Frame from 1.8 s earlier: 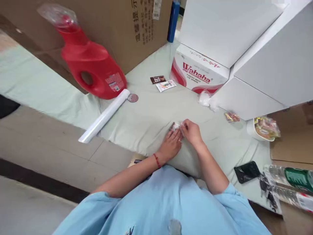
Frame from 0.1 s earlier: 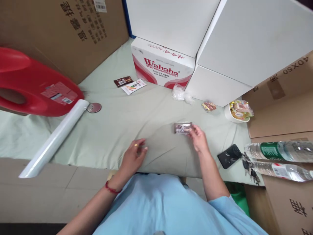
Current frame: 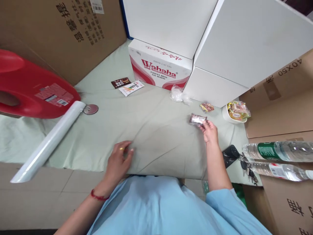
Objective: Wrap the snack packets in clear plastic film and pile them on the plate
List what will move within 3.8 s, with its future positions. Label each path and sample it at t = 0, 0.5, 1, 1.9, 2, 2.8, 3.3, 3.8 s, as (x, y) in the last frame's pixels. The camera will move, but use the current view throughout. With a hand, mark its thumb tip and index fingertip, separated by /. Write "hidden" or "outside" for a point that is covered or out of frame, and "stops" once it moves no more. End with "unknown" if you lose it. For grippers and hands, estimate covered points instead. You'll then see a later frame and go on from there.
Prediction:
dark snack packet wrapped in film: (198, 119) (202, 114) stops
clear plastic film sheet: (187, 100) (187, 100) (184, 106) (146, 151) (146, 152) (156, 155) (158, 147) (150, 140)
left hand: (132, 149)/(132, 143) (120, 155)/(122, 150) (121, 155)/(124, 151) (134, 147)/(133, 148) (129, 147)/(128, 148) (134, 148)/(130, 140) (155, 150)/(151, 150) (124, 147)/(120, 147)
right hand: (202, 119)/(203, 120) (205, 114)/(206, 112) (184, 111)/(185, 111) (159, 156)/(159, 147) (161, 155)/(162, 151) (171, 146)/(174, 143) (169, 158)/(172, 147) (186, 143)/(186, 141)

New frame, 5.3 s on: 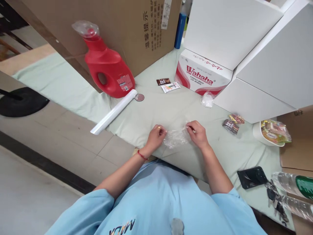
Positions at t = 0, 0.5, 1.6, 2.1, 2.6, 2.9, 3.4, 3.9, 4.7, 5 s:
clear plastic film sheet: (176, 136) (178, 137) (182, 143) (189, 139) (193, 140) (183, 133) (183, 136) stops
white snack packet: (171, 87) (171, 87) (171, 87) (171, 87) (171, 87) (171, 87) (171, 87) (167, 88) (160, 78) (164, 88)
left hand: (165, 132)/(165, 133) (152, 136)/(152, 131) (165, 141)/(168, 131) (162, 136)/(167, 134) (183, 126)/(184, 120) (175, 121)/(175, 114) (170, 124)/(171, 115) stops
right hand: (188, 127)/(185, 128) (207, 149)/(203, 146) (199, 142)/(195, 138) (163, 146)/(162, 135) (161, 149)/(161, 139) (168, 153)/(168, 142) (196, 141)/(194, 136) (173, 92)/(170, 85) (164, 85)/(162, 79) (170, 90)/(167, 87)

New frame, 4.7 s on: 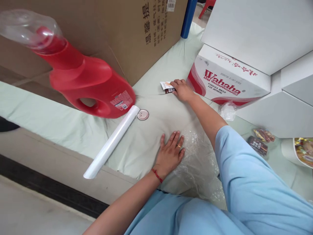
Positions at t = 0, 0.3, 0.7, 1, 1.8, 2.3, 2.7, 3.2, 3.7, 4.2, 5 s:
white snack packet: (167, 85) (173, 99) (174, 96) (203, 112) (241, 154) (218, 160) (193, 156) (192, 155) (200, 155) (191, 156) (203, 163)
brown snack packet: (170, 90) (175, 95) (174, 99) (200, 116) (235, 154) (218, 160) (200, 155) (200, 154) (210, 155) (201, 155) (202, 157)
left hand: (184, 150)/(185, 137) (184, 149)/(184, 138) (184, 149)/(184, 138) (184, 149)/(184, 137) (184, 149)/(184, 137) (184, 148)/(185, 136) (184, 148)/(185, 136) (184, 148)/(185, 136) (184, 148)/(185, 136) (184, 148)/(185, 136) (178, 147)/(176, 133)
right hand: (172, 92)/(170, 84) (181, 100)/(177, 96) (182, 103)/(178, 95) (203, 119)/(201, 113) (237, 160)/(237, 151) (225, 163)/(217, 153) (204, 158)/(201, 147) (201, 161)/(198, 148) (207, 160)/(207, 147) (202, 162)/(199, 149) (185, 191)/(175, 184)

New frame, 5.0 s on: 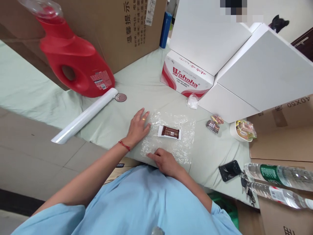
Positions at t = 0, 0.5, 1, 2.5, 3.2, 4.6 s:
clear plastic film sheet: (171, 140) (171, 140) (171, 140) (167, 145) (165, 145) (172, 131)
brown snack packet: (170, 132) (170, 132) (179, 119) (180, 111) stops
left hand: (150, 123)/(149, 112) (149, 141)/(152, 131) (149, 143)/(152, 130) (143, 151)/(142, 154) (153, 141)/(155, 130) (155, 122)/(155, 123)
right hand: (154, 159)/(146, 155) (164, 145)/(160, 138) (181, 124)/(180, 117) (168, 139)/(165, 130) (170, 140)/(168, 134) (176, 151)/(179, 134)

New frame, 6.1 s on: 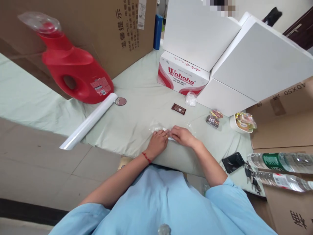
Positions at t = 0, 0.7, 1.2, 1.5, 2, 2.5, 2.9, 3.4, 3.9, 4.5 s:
clear plastic film sheet: (169, 133) (172, 134) (173, 132) (173, 134) (171, 134) (169, 132) (180, 137) (181, 139) (170, 134) (166, 132)
white snack packet: (171, 137) (169, 134) (174, 135) (174, 136) (170, 134) (169, 136) (179, 136) (175, 137) (170, 134) (166, 132)
left hand: (167, 138)/(172, 134) (157, 135)/(162, 136) (163, 139)/(169, 135) (164, 139)/(169, 135) (155, 125)/(151, 121) (160, 132)/(157, 120) (169, 135)/(173, 133) (173, 147)/(176, 138) (174, 147)/(177, 140) (160, 152)/(165, 150)
right hand: (172, 135)/(171, 138) (173, 142)/(169, 143) (174, 124)/(174, 119) (174, 134)/(170, 131) (178, 144)/(171, 142) (170, 145)/(167, 132) (170, 145)/(166, 141) (189, 142)/(189, 137) (176, 132)/(175, 133) (159, 134)/(166, 131)

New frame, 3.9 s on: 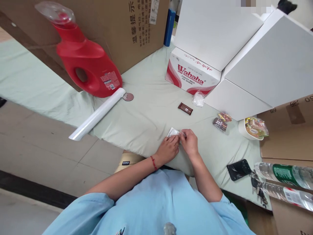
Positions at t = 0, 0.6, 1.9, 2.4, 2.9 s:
clear plastic film sheet: (175, 133) (171, 131) (207, 140) (280, 125) hidden
white snack packet: (174, 133) (171, 131) (207, 140) (280, 125) hidden
left hand: (178, 147)/(181, 140) (163, 150)/(168, 149) (165, 143)/(166, 139) (153, 141)/(156, 138) (152, 142)/(157, 137)
right hand: (181, 133)/(180, 133) (163, 133)/(171, 130) (215, 139)/(216, 136) (285, 131)/(294, 124) unknown

